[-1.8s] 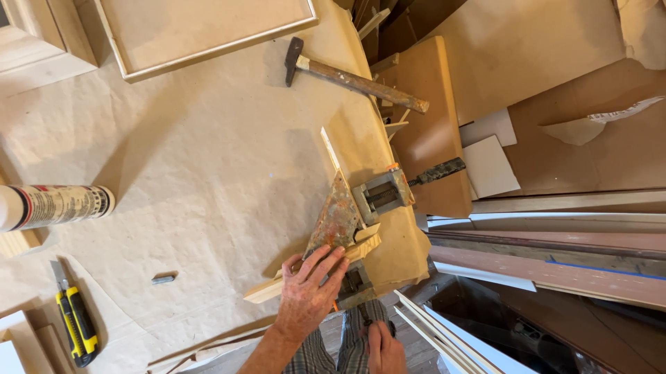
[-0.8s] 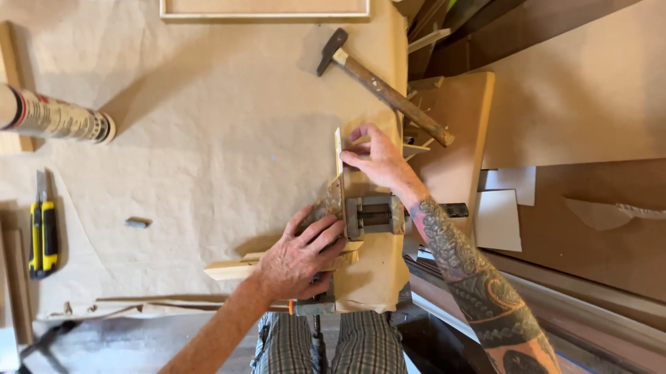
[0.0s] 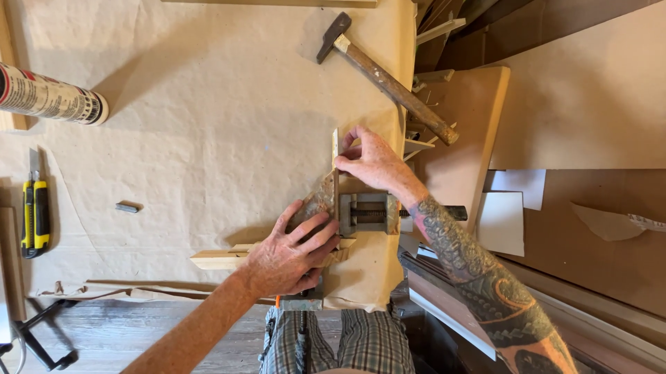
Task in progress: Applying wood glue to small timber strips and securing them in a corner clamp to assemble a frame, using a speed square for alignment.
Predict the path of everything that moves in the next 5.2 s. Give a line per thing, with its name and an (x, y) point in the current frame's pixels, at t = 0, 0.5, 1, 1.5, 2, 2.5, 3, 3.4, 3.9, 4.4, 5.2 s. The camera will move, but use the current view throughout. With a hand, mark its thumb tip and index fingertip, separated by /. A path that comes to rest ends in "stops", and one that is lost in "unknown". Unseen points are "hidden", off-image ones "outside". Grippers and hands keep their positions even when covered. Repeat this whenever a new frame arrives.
right hand: (333, 163)/(344, 148) (334, 158)/(347, 144) (390, 204)/(389, 178) (441, 203)/(430, 205) (446, 210)/(437, 210) (441, 212)/(437, 212) (439, 226)/(433, 208) (429, 226)/(429, 208) (407, 229)/(429, 233) (418, 224)/(429, 227) (413, 230)/(437, 234)

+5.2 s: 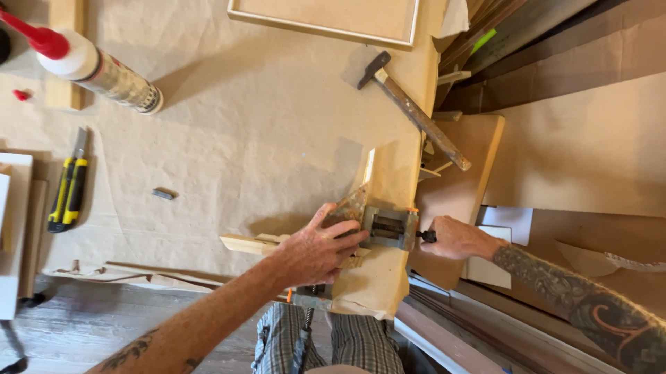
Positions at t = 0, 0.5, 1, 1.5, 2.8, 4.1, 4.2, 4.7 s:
metal corner clamp with black screw handles: (360, 231) (359, 231) (354, 231) (356, 231) (354, 236) (345, 233) (347, 234) (352, 229)
wider mitred pine piece: (273, 249) (273, 249) (273, 249) (273, 249) (286, 263) stops
left hand: (337, 271)/(356, 247) (344, 280)/(357, 248) (344, 273)/(357, 248) (344, 275)/(361, 245) (265, 254)/(276, 243) (271, 251)/(276, 246) stops
right hand: (423, 249)/(446, 253) (360, 340)/(345, 351) (307, 336)/(311, 356) (309, 316)/(357, 299) (308, 276)/(332, 263) (311, 352)/(321, 340) (308, 351)/(324, 340) (303, 275)/(328, 263)

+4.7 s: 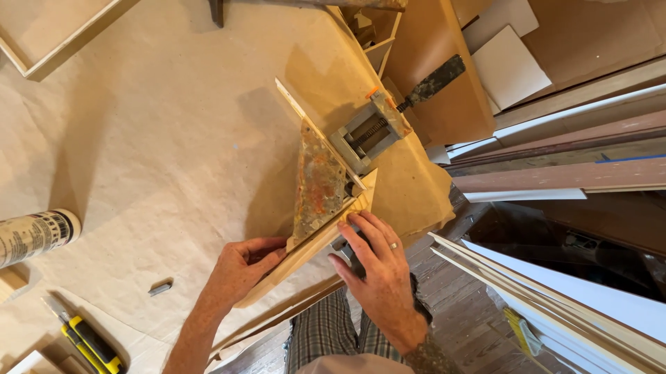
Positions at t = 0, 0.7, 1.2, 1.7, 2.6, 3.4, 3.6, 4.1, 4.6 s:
wider mitred pine piece: (309, 248) (309, 247) (309, 248) (365, 197) (312, 250) (323, 244) stops
left hand: (285, 254)/(290, 242) (286, 255)/(289, 238) (283, 256)/(286, 245) (347, 228)/(361, 197) (346, 217)/(363, 181) (343, 221)/(364, 188) (342, 216)/(367, 187) (333, 216)/(363, 187) (336, 213)/(363, 187)
right hand: (329, 255)/(341, 225) (335, 246)/(343, 223) (337, 245)/(343, 222) (340, 247)/(352, 216) (341, 240)/(353, 212) (340, 247)/(361, 210) (340, 248)/(361, 212) (339, 252)/(360, 214) (338, 254)/(358, 215)

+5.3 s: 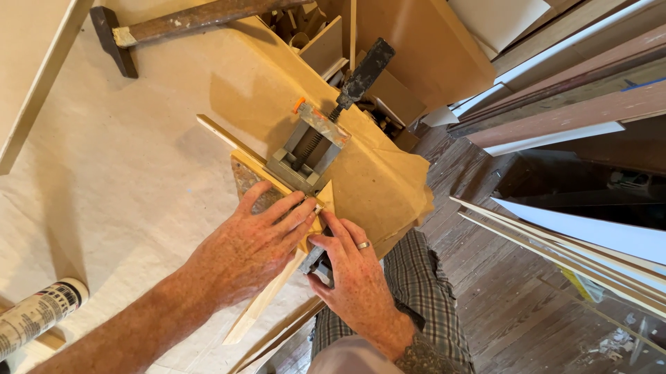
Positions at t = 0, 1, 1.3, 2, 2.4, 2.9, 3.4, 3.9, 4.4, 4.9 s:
wider mitred pine piece: (281, 275) (261, 299) (264, 293) (289, 268) stops
left hand: (295, 247)/(314, 213) (291, 254)/(311, 214) (288, 256)/(301, 230) (283, 248)/(298, 230) (285, 248)/(294, 235) (289, 245)/(302, 228) (287, 248)/(301, 229) (290, 245)/(299, 230) (290, 243)/(310, 208) (298, 249)/(312, 215)
right hand: (310, 278)/(314, 240) (307, 274)/(310, 237) (308, 276)/(312, 237) (318, 287)/(331, 251) (398, 325)/(399, 300) (402, 290)/(396, 317) (367, 296)/(386, 315) (381, 311)/(407, 314) (324, 201)/(345, 201) (360, 223)/(356, 189)

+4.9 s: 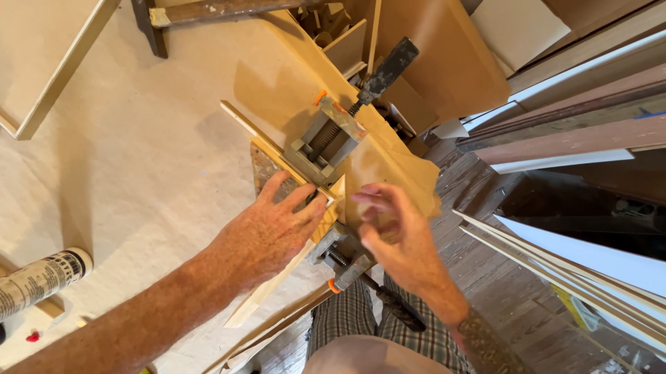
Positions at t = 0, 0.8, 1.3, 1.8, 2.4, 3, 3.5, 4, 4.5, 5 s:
metal corner clamp with black screw handles: (309, 179) (309, 179) (309, 179) (309, 179) (309, 179) (308, 189) (305, 184) (300, 189) stops
left hand: (301, 245)/(317, 213) (293, 240)/(321, 202) (309, 249)/(331, 214) (297, 292)/(300, 251) (298, 289)/(281, 258) (309, 253)/(324, 207) stops
right hand: (364, 226)/(363, 193) (334, 265)/(354, 196) (433, 241)/(402, 223) (392, 242)/(383, 232) (428, 277)/(419, 282) (374, 298)/(373, 319) (368, 298)/(380, 308) (374, 303)/(386, 281) (271, 322)/(289, 288) (261, 309)/(274, 289)

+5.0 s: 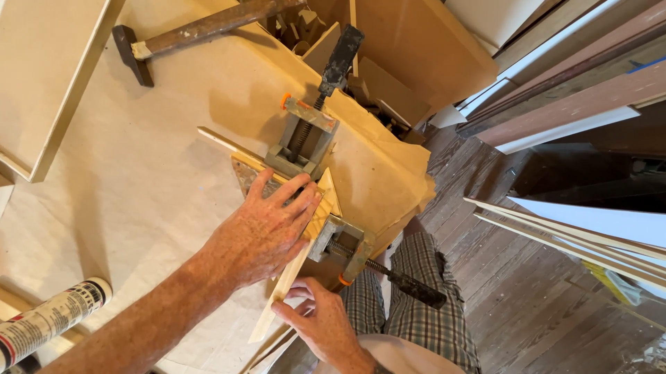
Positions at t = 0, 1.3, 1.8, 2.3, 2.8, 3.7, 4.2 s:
right hand: (273, 306)/(285, 287) (281, 298)/(288, 283) (333, 314)/(332, 301) (344, 191)/(337, 185) (354, 186)/(351, 183) (412, 289)/(400, 277) (400, 279)/(402, 298)

